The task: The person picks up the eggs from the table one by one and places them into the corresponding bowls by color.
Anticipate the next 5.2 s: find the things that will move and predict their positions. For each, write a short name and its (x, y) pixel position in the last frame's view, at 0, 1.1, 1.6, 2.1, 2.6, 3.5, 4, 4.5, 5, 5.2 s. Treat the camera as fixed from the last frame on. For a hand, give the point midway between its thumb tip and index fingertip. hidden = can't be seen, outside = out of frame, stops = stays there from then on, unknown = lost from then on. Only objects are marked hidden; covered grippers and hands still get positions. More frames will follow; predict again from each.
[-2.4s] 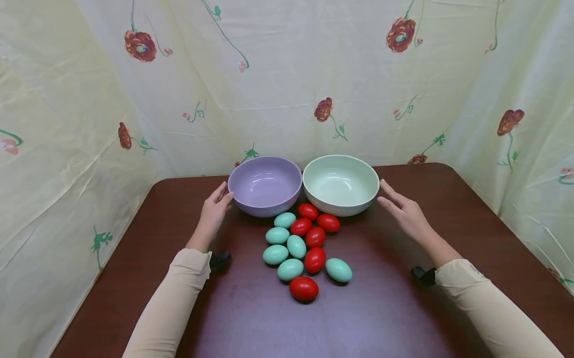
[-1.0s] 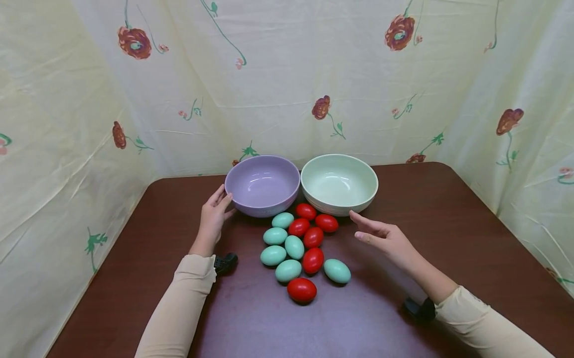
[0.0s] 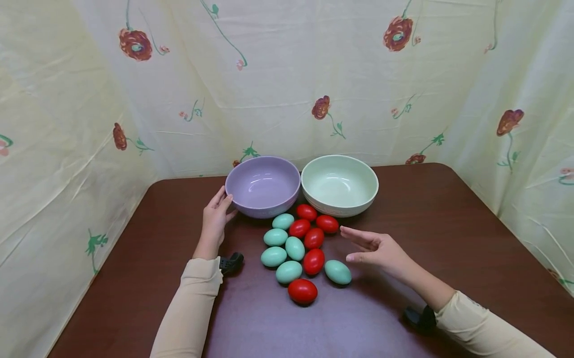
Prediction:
mint green egg: (337, 271) (337, 271) (337, 271) (337, 271) (336, 270) (336, 265) (334, 257) (329, 251) (325, 241) (324, 236)
right hand: (344, 244) (342, 261) (339, 265) (336, 268) (334, 270) (336, 261) (335, 254) (330, 247) (327, 237) (324, 232)

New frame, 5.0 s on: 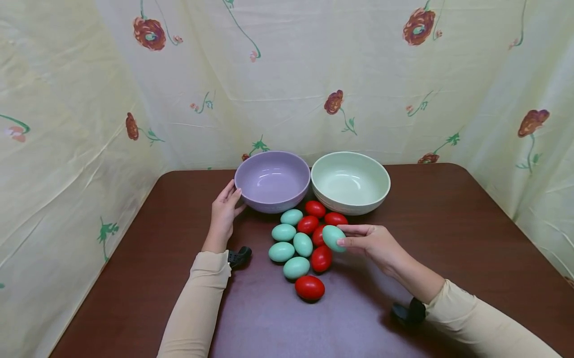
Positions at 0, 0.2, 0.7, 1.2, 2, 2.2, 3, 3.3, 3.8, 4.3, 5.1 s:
mint green egg: (335, 239) (333, 234) (328, 222) (322, 213) (309, 201) (303, 196) (286, 186) (281, 177) (275, 170) (267, 170) (262, 175)
right hand: (336, 235) (334, 230) (331, 218) (324, 209) (310, 196) (304, 191) (284, 183) (279, 174) (273, 167) (264, 166) (259, 172)

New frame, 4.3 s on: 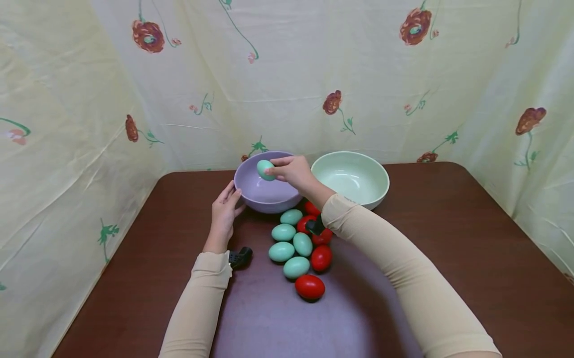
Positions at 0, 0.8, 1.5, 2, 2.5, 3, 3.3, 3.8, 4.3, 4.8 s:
mint green egg: (266, 170) (260, 176) (258, 181) (256, 187) stops
right hand: (263, 167) (258, 172) (253, 179) (252, 185) stops

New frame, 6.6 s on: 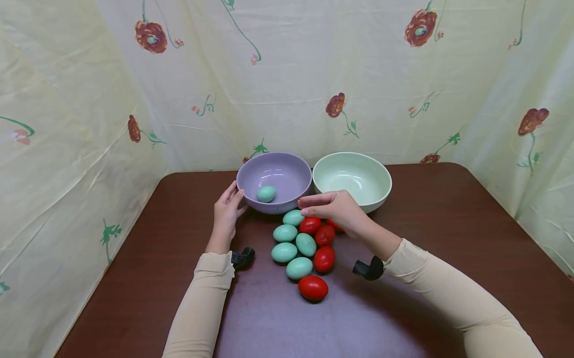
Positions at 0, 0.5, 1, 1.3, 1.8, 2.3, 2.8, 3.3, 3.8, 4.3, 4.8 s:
red egg: (313, 288) (313, 288) (313, 288) (313, 288) (313, 288) (313, 288) (313, 289) (312, 291) (315, 283) (318, 266) (322, 242)
right hand: (299, 206) (310, 238) (316, 266) (316, 275) (315, 281) (312, 285) (309, 290) (309, 290) (313, 281) (316, 265) (323, 239)

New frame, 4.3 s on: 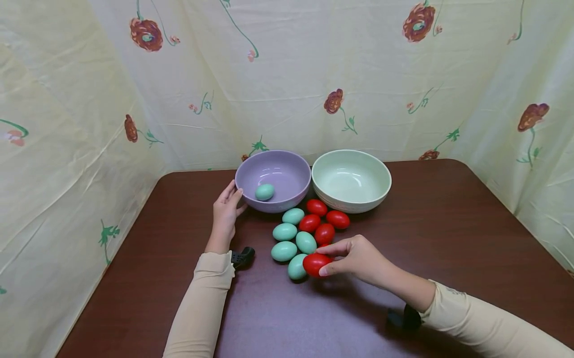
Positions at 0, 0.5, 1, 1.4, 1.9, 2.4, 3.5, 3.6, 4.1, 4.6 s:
red egg: (317, 265) (322, 240) (327, 220) (331, 206) (334, 193) (338, 183) (342, 173) (342, 173) (341, 175) (340, 178)
right hand: (316, 263) (323, 238) (327, 217) (332, 202) (336, 188) (339, 177) (342, 169) (342, 168) (341, 171) (339, 174)

